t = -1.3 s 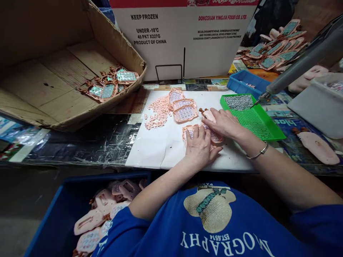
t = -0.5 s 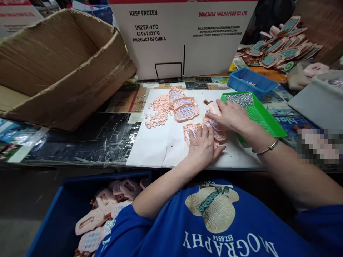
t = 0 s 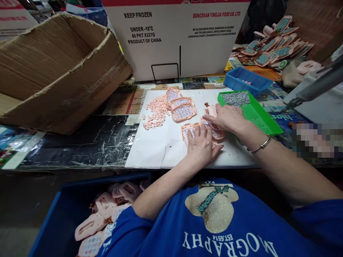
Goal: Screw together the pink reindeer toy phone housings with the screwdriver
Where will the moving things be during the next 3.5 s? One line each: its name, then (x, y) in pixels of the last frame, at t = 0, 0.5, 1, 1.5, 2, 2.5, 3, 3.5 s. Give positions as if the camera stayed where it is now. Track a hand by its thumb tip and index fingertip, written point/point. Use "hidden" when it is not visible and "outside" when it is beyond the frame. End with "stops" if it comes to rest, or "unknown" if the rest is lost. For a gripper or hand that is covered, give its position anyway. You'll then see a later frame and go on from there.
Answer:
pink reindeer toy phone: (212, 112) (211, 114) (220, 108) (219, 133) (219, 136) (218, 138) (222, 160) (222, 159)
left hand: (222, 145)/(209, 126) (222, 146)/(210, 127) (216, 136)/(208, 120) (216, 135)/(214, 124) (220, 146)/(212, 122) (219, 145)/(217, 130) (222, 162)/(220, 160) (214, 165)/(217, 150)
right hand: (204, 116)/(218, 110) (204, 119)/(212, 111) (213, 116)/(213, 99) (214, 149)/(207, 118) (213, 160)/(208, 117) (219, 154)/(217, 122) (225, 157)/(229, 159) (231, 165)/(223, 153)

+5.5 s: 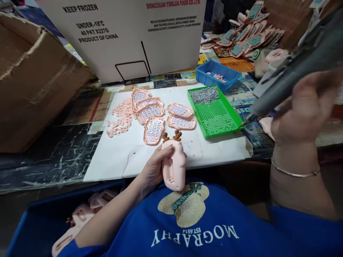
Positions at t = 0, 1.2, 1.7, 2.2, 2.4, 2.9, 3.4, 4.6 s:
pink reindeer toy phone: (174, 164) (198, 149) (198, 151) (198, 152) (199, 153) (195, 162) stops
grey electric screwdriver: (300, 70) (260, 55) (246, 91) (249, 93) (251, 75) (269, 58) (270, 56) (236, 86)
left hand: (174, 144)/(177, 146) (203, 137)/(198, 133) (203, 137)/(197, 132) (203, 139)/(198, 134) (203, 139)/(198, 134) (202, 153)/(199, 146) (201, 152)/(197, 145) (200, 151)/(199, 145)
right hand: (281, 79)/(247, 77) (228, 76)/(232, 73) (233, 98)/(230, 85) (205, 119)/(209, 114) (214, 109)/(213, 100) (234, 76)/(239, 74) (235, 76)/(240, 72) (197, 129)/(193, 113)

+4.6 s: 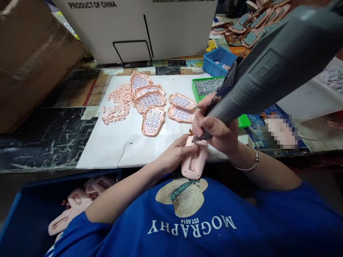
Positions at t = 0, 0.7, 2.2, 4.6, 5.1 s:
pink reindeer toy phone: (194, 158) (191, 138) (186, 133) (187, 132) (179, 138)
grey electric screwdriver: (268, 71) (296, 48) hidden (244, 82) (265, 92)
left hand: (202, 147)/(200, 141) (196, 138)/(201, 133) (190, 128)/(192, 122) (194, 131)/(195, 125) (178, 148)/(176, 136)
right hand: (206, 123)/(200, 105) (249, 68)/(254, 68) unknown

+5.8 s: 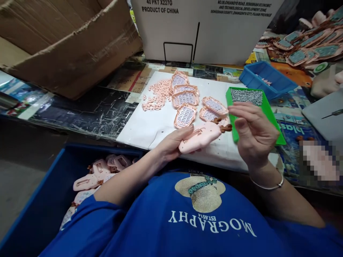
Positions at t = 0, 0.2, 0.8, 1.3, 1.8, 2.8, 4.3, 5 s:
pink reindeer toy phone: (200, 137) (190, 143) (91, 188) hidden hidden hidden hidden hidden
worn brown cardboard box: (70, 41) (70, 41) (70, 41) (50, 23) (30, 4) (31, 11) stops
bunch of antlered housings with circuit boards: hidden hidden hidden hidden (102, 67) (104, 68) (104, 81) (120, 119)
antlered pink housing with circuit board: hidden hidden hidden hidden (128, 54) (135, 63) (136, 71) (158, 110)
left hand: (196, 128)/(203, 132) (189, 131)/(199, 136) (107, 149)/(112, 149) (79, 61)/(53, 50) (107, 97)/(113, 97) (119, 80)/(100, 72) (122, 87)/(122, 76) (123, 115)/(125, 114)
right hand: (228, 124)/(221, 116) (202, 145)/(199, 133) (195, 147)/(189, 142) (192, 150)/(187, 149) (190, 151)/(186, 151) (134, 68)/(135, 46) (131, 77)/(131, 70) (149, 109)/(155, 103)

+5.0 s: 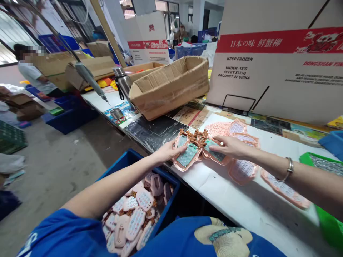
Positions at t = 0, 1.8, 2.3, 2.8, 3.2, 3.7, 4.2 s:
antlered pink housing with circuit board: (216, 151) hidden (214, 155) (214, 155) (214, 155) (212, 153) (260, 220)

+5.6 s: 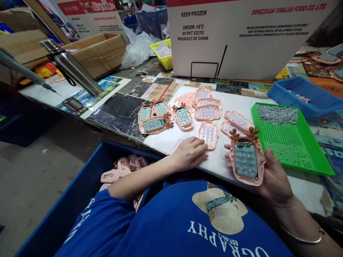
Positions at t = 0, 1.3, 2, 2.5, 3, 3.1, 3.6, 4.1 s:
antlered pink housing with circuit board: (247, 160) (214, 141) (213, 142) (211, 142) (222, 159) (221, 161) (227, 162) (223, 152)
left hand: (209, 157)/(209, 151) (220, 185)/(226, 184) (221, 183)/(227, 184) (216, 150)/(219, 148) (219, 159)/(225, 164) (218, 158)/(223, 156) (226, 171)/(233, 160) (209, 149)/(210, 138)
right hand: (264, 145)/(235, 146) (207, 148)/(209, 131) (207, 150)/(210, 133) (205, 151)/(204, 128) unknown

